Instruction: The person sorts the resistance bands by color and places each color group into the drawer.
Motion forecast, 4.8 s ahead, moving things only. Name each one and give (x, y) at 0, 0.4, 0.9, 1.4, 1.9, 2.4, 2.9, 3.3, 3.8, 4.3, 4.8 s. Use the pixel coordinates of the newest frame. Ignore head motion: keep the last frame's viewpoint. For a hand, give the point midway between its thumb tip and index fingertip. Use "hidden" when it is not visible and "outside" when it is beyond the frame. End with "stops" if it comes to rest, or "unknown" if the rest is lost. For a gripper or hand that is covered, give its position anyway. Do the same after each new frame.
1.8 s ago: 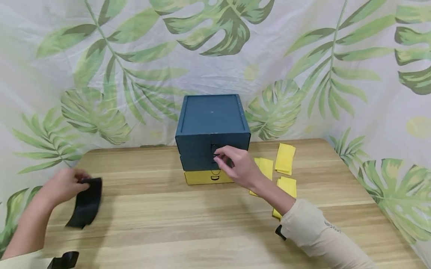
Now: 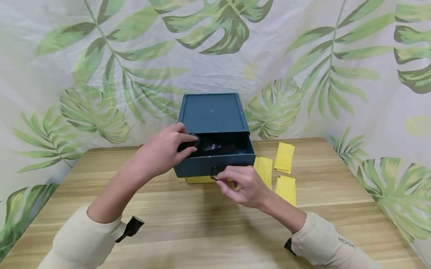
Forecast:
blue drawer with ring pull: (214, 163) (215, 162) (214, 148) (213, 143) stops
yellow drawer with ring pull: (201, 180) (201, 180) (201, 180) (201, 180) (201, 180) (201, 180) (201, 180) (212, 177) (213, 187) (215, 199) (214, 200)
left hand: (187, 146) (185, 143) (178, 134) (185, 135) (183, 126) stops
right hand: (209, 182) (210, 179) (210, 159) (224, 155) (250, 156) (242, 168) (211, 182) (207, 184) (208, 199) (211, 214) (246, 158)

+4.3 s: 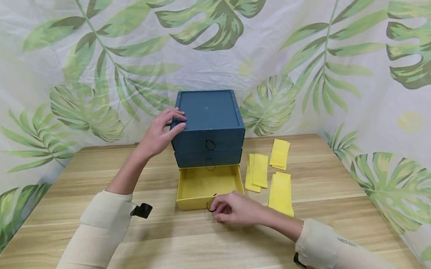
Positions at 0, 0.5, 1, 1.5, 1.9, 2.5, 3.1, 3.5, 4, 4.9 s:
yellow resistance band: (257, 172) (257, 172) (255, 174) (255, 171) (255, 162) (256, 164) (244, 168) (217, 170) (192, 172) (212, 187)
right hand: (207, 212) (241, 155) (249, 156) (250, 155) (250, 147) (254, 149) (239, 149) (208, 155) (187, 160) (216, 178)

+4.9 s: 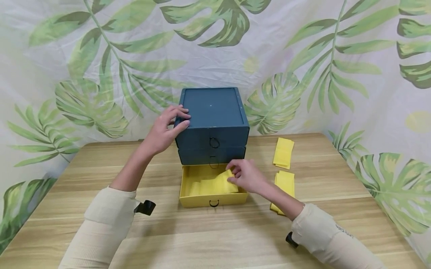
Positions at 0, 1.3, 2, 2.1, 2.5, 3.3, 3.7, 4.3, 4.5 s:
yellow resistance band: (285, 187) (285, 187) (283, 196) (283, 197) (277, 189) (244, 167) (213, 169) (196, 178) (199, 182)
right hand: (219, 176) (271, 170) (273, 177) (272, 176) (267, 170) (238, 150) (205, 152) (183, 163) (189, 170)

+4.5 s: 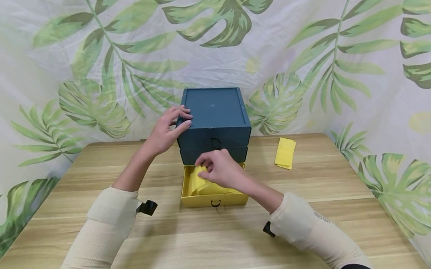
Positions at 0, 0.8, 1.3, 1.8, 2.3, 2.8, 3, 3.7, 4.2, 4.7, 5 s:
yellow resistance band: (201, 182) (216, 185) stops
yellow resistance band: (285, 153) (285, 153) (285, 153) (285, 153) (282, 154) (282, 154) (283, 153) (281, 153) (276, 152) (266, 155) (252, 160)
right hand: (190, 170) (219, 179) (222, 178) (258, 151) (275, 138) (278, 141) (279, 143) (275, 139) (270, 139) (260, 140) (249, 145)

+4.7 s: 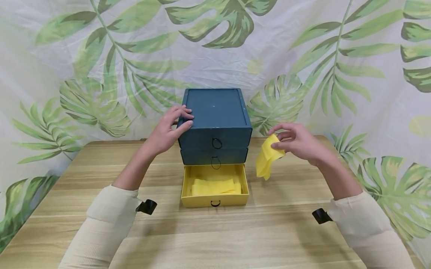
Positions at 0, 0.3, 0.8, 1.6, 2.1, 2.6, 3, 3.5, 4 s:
yellow resistance band: (268, 157) (255, 161) (218, 169) (195, 177) (210, 185) (215, 186) stops
right hand: (261, 141) (250, 146) (211, 157) (185, 169) (209, 178) (219, 180) (220, 181) (206, 207) (205, 205)

